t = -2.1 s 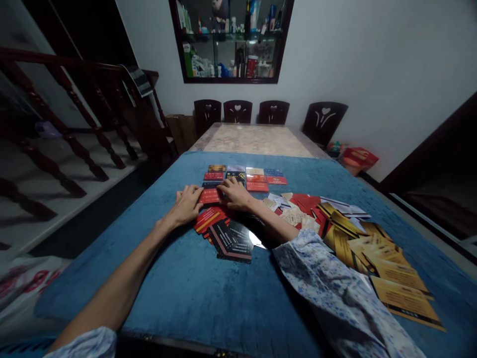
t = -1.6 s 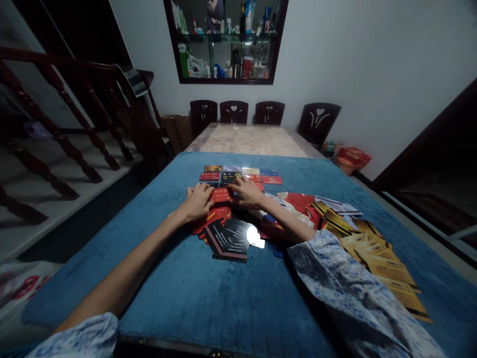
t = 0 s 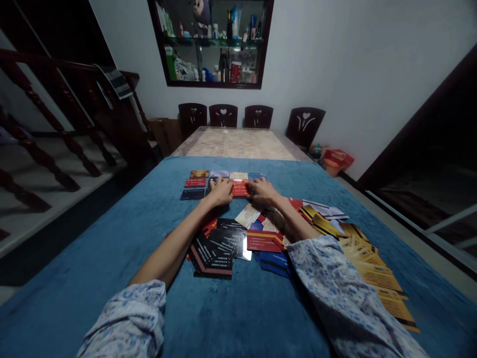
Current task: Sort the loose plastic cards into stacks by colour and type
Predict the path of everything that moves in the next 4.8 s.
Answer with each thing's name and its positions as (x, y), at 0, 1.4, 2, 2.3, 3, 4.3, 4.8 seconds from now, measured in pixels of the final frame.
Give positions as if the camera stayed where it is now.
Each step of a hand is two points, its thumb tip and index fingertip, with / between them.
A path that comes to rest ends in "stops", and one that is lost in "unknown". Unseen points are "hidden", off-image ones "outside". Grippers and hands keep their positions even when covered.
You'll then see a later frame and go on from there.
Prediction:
left hand: (230, 196)/(234, 192) (232, 196)/(238, 194) (233, 196)/(238, 195) (234, 195)/(238, 192) (234, 202)/(237, 202) (243, 218)/(239, 221) (238, 211)/(239, 215)
right hand: (248, 197)/(245, 187) (247, 197)/(245, 191) (247, 198)/(245, 190) (247, 194)/(246, 187) (255, 199)/(248, 199) (251, 215)/(243, 210) (251, 209)/(247, 208)

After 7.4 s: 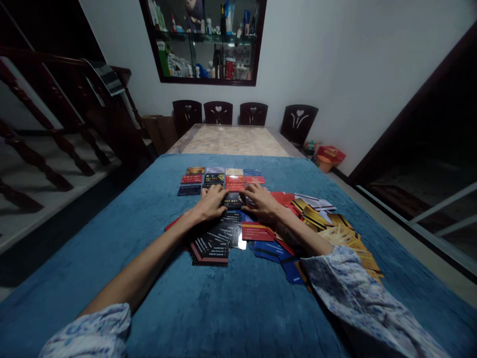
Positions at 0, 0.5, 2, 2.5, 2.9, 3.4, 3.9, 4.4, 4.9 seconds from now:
black card with lettering: (233, 200) (224, 190) (212, 179) (212, 179) (212, 179) (213, 179) (213, 181) (217, 181) (217, 181)
left hand: (224, 208)/(229, 196) (214, 199)/(221, 188) (205, 184)/(210, 179) (208, 184)/(212, 179) unknown
right hand: (241, 208)/(238, 193) (235, 197)/(231, 186) (222, 182)/(221, 177) (222, 182)/(221, 178) (223, 182)/(220, 179) (223, 182)/(220, 180) (227, 179)/(223, 179) (243, 182)/(237, 185) (262, 188)/(257, 191)

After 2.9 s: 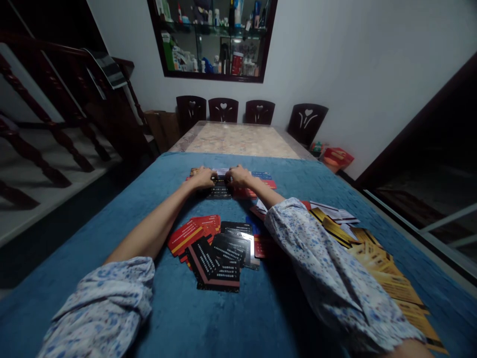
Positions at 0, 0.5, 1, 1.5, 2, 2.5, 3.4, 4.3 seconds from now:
gold card: hidden hidden hidden hidden hidden hidden (332, 224) (299, 219)
right hand: (230, 185)/(226, 181) (230, 185)/(227, 182) (235, 182)/(230, 181) (253, 187)/(246, 189) (275, 194)/(269, 197) (302, 205)/(297, 207) (332, 227)/(324, 218) (306, 230)/(299, 220)

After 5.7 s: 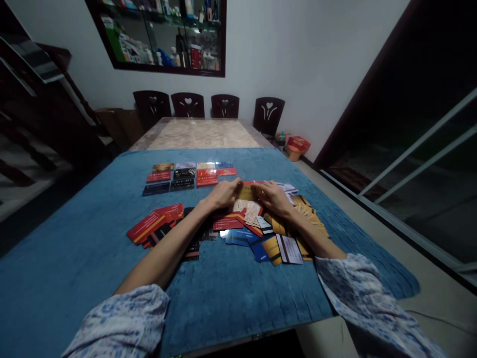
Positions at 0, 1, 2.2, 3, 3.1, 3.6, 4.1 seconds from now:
gold card: (247, 193) (246, 193) (239, 193) (208, 191) (204, 191) (186, 186) (174, 179)
left hand: (234, 195)/(242, 187) (233, 199)/(240, 189) (229, 201)/(232, 195) (199, 199)/(203, 192) (195, 199)/(200, 192) (178, 195)/(182, 187) (166, 189)/(172, 180)
right hand: (259, 193)/(249, 187) (252, 200)/(247, 186) (247, 202)/(245, 190) (218, 199)/(217, 190) (215, 198)/(213, 190) (197, 193)/(198, 187) (186, 186)/(185, 180)

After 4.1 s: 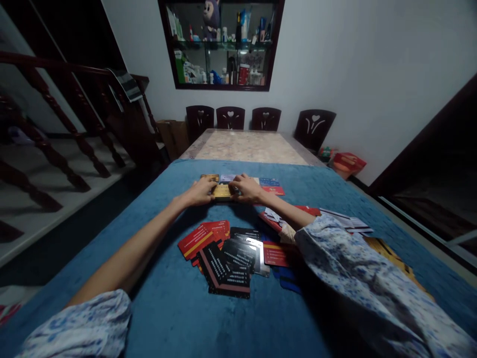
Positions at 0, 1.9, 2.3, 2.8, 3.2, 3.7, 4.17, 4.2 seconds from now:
gold card: (221, 190) (208, 178) stops
right hand: (232, 198)/(231, 192) (217, 183)/(215, 179) (216, 182)/(214, 178) (213, 180)/(213, 179) (215, 182)/(214, 181) (211, 197)/(207, 198) (207, 217)/(205, 219) (207, 219)/(204, 221)

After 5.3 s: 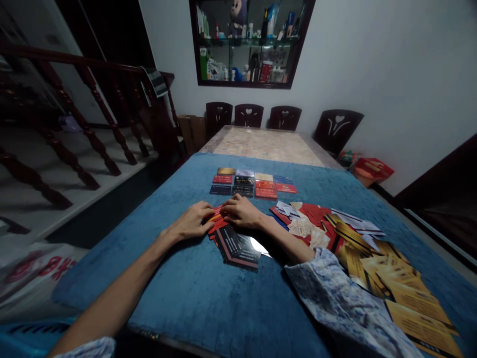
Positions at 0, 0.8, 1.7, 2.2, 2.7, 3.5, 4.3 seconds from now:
red card with gold stripe: (216, 217) (219, 205) (217, 203) (217, 202) (219, 198) (249, 185) (267, 186)
left hand: (215, 221)/(217, 220) (211, 207)/(214, 209) (206, 206)/(214, 199) (207, 209)/(215, 196) (210, 205)/(215, 190) (239, 192)/(245, 179) (257, 193)/(261, 186)
right hand: (223, 220)/(219, 215) (229, 201)/(224, 200) (231, 205)/(223, 197) (229, 207)/(222, 195) (229, 204)/(223, 189) (259, 193)/(254, 178) (275, 195)/(272, 185)

